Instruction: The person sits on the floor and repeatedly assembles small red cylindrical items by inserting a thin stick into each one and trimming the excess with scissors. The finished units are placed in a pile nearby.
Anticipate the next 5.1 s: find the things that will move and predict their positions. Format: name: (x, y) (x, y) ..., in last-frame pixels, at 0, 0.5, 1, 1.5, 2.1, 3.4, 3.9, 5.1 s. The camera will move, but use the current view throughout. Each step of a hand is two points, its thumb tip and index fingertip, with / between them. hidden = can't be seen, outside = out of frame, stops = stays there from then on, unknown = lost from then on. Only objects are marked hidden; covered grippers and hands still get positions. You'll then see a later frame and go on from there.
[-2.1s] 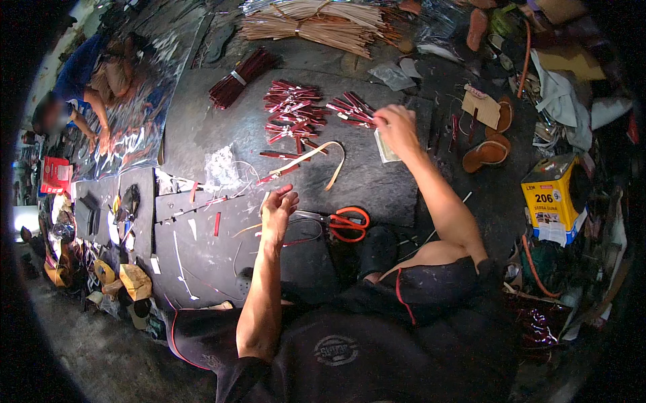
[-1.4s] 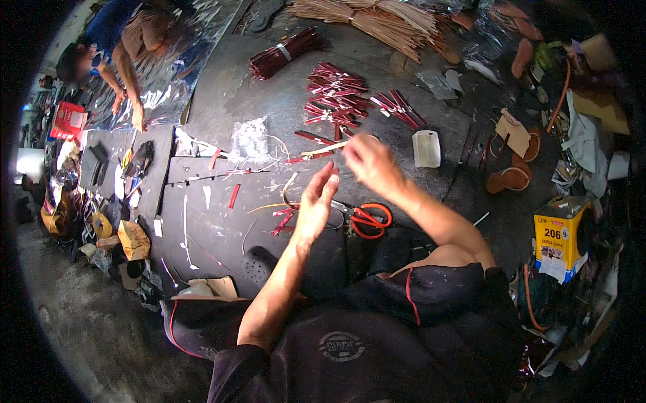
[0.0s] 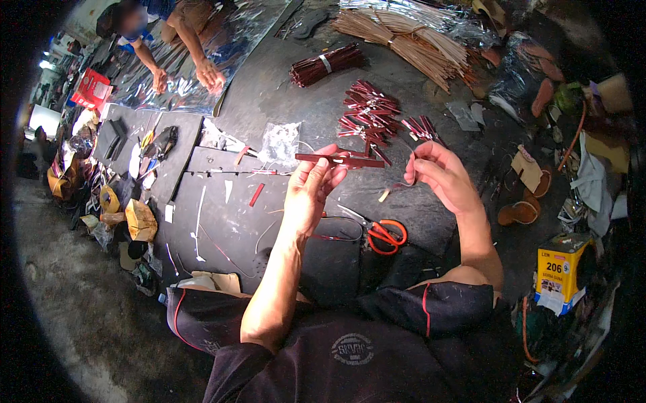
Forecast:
long red strip with tan backing: (409, 181) (404, 185) (391, 190) (474, 207) (492, 192) (427, 170) (412, 214) (403, 195)
short red strap with metal ornament: (339, 160) (356, 166) (354, 171) (337, 186) (339, 169) stops
short red strap with metal ornament: hidden hidden hidden hidden (406, 129) (370, 178) (370, 183) (369, 187)
left hand: (323, 161)/(331, 147) (340, 163)/(357, 154) (350, 172)/(354, 163) (335, 182)/(334, 179) (405, 139)/(400, 132) (350, 165)/(363, 163) (348, 174)/(371, 171) (376, 191)/(376, 178)
right hand: (419, 161)/(410, 156) (390, 185)/(384, 182) (390, 179)/(389, 180) (497, 169)/(485, 165) (505, 192)/(498, 189) (438, 175)/(433, 173) (393, 191)/(390, 192) (385, 190)/(385, 192)

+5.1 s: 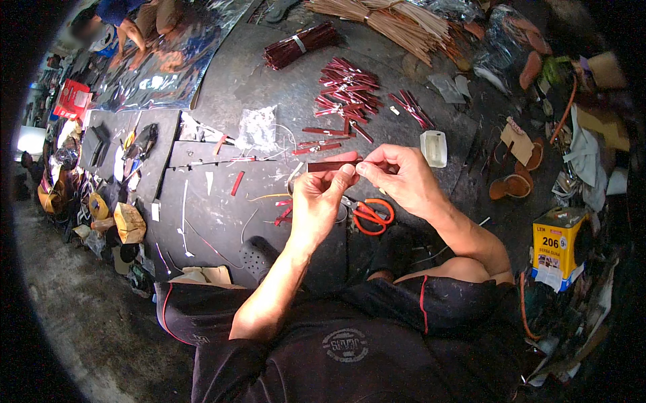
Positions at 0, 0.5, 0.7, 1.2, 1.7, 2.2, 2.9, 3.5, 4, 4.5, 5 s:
orange-handled scissors: (360, 210) (360, 210) (360, 210) (360, 210) (360, 210) (359, 210) (365, 191) (358, 202) (358, 202) (358, 209) (360, 213)
long red strip with tan backing: (384, 171) (374, 176) (373, 175) (370, 177) (361, 153) (346, 160) (361, 163) (355, 160) stops
short red strap with metal ornament: (345, 165) (335, 164) (334, 164) (333, 169) (322, 157) (308, 157) (314, 160) (315, 159) (315, 160) (296, 150) (350, 168)
left hand: (352, 169)/(353, 155) (339, 164)/(341, 152) (336, 162)/(340, 153) (342, 168)/(338, 155) (323, 157)/(321, 150) (303, 160)/(302, 152) (309, 161)/(309, 156) (314, 161)/(315, 153) (314, 162)/(316, 153) (292, 152)/(291, 144) (350, 171)/(348, 162)
right hand: (362, 167)/(363, 169) (372, 170)/(375, 171) (370, 169)/(372, 173) (366, 171)/(369, 175) (376, 183)/(384, 171) (372, 224)/(373, 211) (369, 194)/(356, 200) (354, 217)/(356, 209) (352, 218)/(362, 208) (365, 227)/(370, 208) (362, 173)/(364, 169)

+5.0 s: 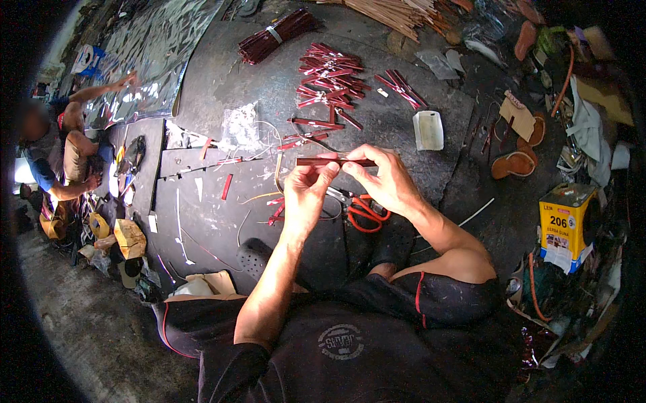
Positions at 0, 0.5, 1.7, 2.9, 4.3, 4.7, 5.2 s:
long red strip with tan backing: (329, 148) (329, 148) (329, 148) (329, 148) (370, 164) (366, 173) (365, 179)
short red strap with metal ornament: hidden hidden hidden (344, 119) (323, 151) (325, 156) (323, 160)
left hand: (335, 166)/(333, 155) (341, 169)/(340, 163) (315, 164)/(316, 156) (305, 163)/(305, 154) (306, 152)/(314, 144) (318, 155)/(330, 149) (320, 161)/(330, 151)
right hand: (348, 167)/(351, 162) (352, 175)/(354, 167) (468, 126)/(472, 123) (350, 130)/(352, 126) (367, 165)/(362, 164) (352, 163)/(350, 166) (344, 163)/(345, 166)

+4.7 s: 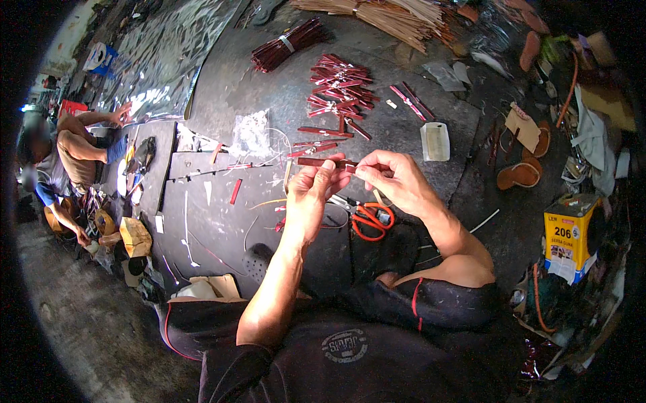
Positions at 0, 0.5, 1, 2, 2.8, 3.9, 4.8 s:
orange-handled scissors: (358, 214) (358, 214) (358, 214) (358, 214) (358, 214) (366, 197) (359, 207)
long red strip with tan backing: (373, 181) (374, 188) (358, 177) (363, 175) (367, 170) (367, 140) (366, 141)
short red strap with metal ornament: (335, 163) (333, 167) (327, 171) (328, 177) (321, 172) (314, 167) (312, 168)
left hand: (328, 162)/(340, 157) (330, 168)/(340, 159) (336, 171)/(335, 163) (340, 177)/(336, 168) (332, 171)/(325, 158) (308, 168)/(307, 163) (312, 167)/(315, 160)
right hand: (360, 171)/(359, 174) (353, 171)/(354, 174) (361, 181)/(363, 181) (358, 179)/(360, 181) (363, 173)/(366, 173) (371, 202)/(358, 212) (356, 224)/(362, 212)

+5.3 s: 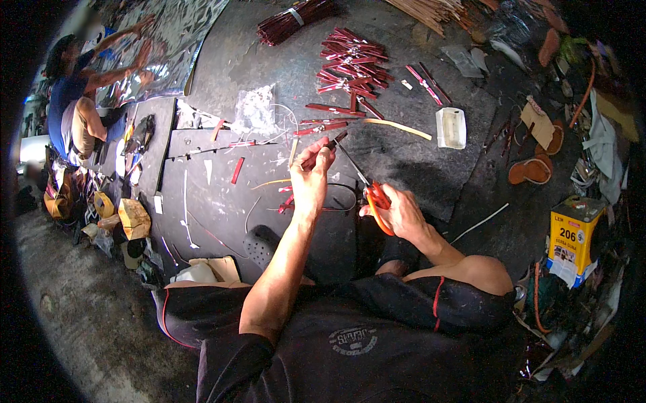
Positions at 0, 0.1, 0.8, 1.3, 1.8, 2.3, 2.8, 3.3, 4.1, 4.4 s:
short red strap with metal ornament: (323, 149) (322, 149) (328, 142) (364, 156) (339, 143) (356, 126) (350, 146) (482, 107) hidden hidden
short red strap with metal ornament: (424, 85) (424, 85) (424, 85) (424, 85) (424, 85) (424, 85) (424, 85) (424, 85) (426, 84) (335, 145)
left hand: (326, 150)/(326, 143) (325, 150)/(325, 143) (318, 141)/(322, 133) (367, 161)/(365, 155) (350, 143)/(343, 130) (329, 141)/(326, 139) (317, 139)/(317, 125) (324, 141)/(318, 126) (315, 150)/(316, 142) (319, 141)/(321, 137)
right hand: (362, 210)/(376, 195) (362, 211)/(376, 196) (387, 173)/(394, 158) (372, 166)/(378, 160) (376, 152)/(374, 147) (394, 153)/(398, 143) (397, 161)/(397, 148) (491, 135)/(489, 132) (425, 87)/(426, 83) (352, 149)/(357, 144)

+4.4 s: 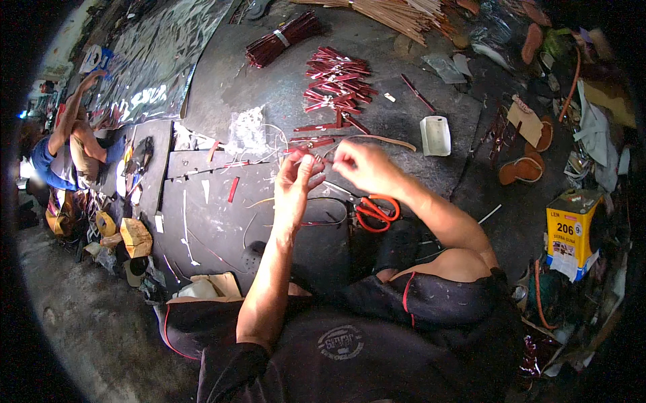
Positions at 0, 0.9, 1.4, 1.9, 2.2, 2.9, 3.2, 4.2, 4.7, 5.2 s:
long red strip with tan backing: (367, 136) (380, 179) (367, 168) (362, 166) (359, 167) (358, 166) (352, 168) (363, 156) (356, 155) (357, 152)
short red strap with metal ornament: (321, 161) (304, 155) (316, 157) (318, 156) (323, 159) (326, 165) (321, 165) (304, 168) stops
left hand: (306, 158)/(308, 154) (288, 151)/(298, 146) (306, 157)/(312, 142) (311, 159)/(316, 147) (320, 161)/(327, 147) (335, 169)/(334, 156) (333, 166)/(331, 156) (319, 165)/(318, 161) (305, 169)/(304, 166) (300, 168)/(299, 164)
right hand: (338, 164)/(343, 159) (374, 152)/(371, 146) (363, 166)/(360, 167) (351, 161)/(348, 165) (348, 160)/(345, 164) (346, 163)/(346, 166) (349, 170)/(352, 171) (374, 149)/(380, 147) (381, 213)/(379, 200) (367, 227)/(374, 201)

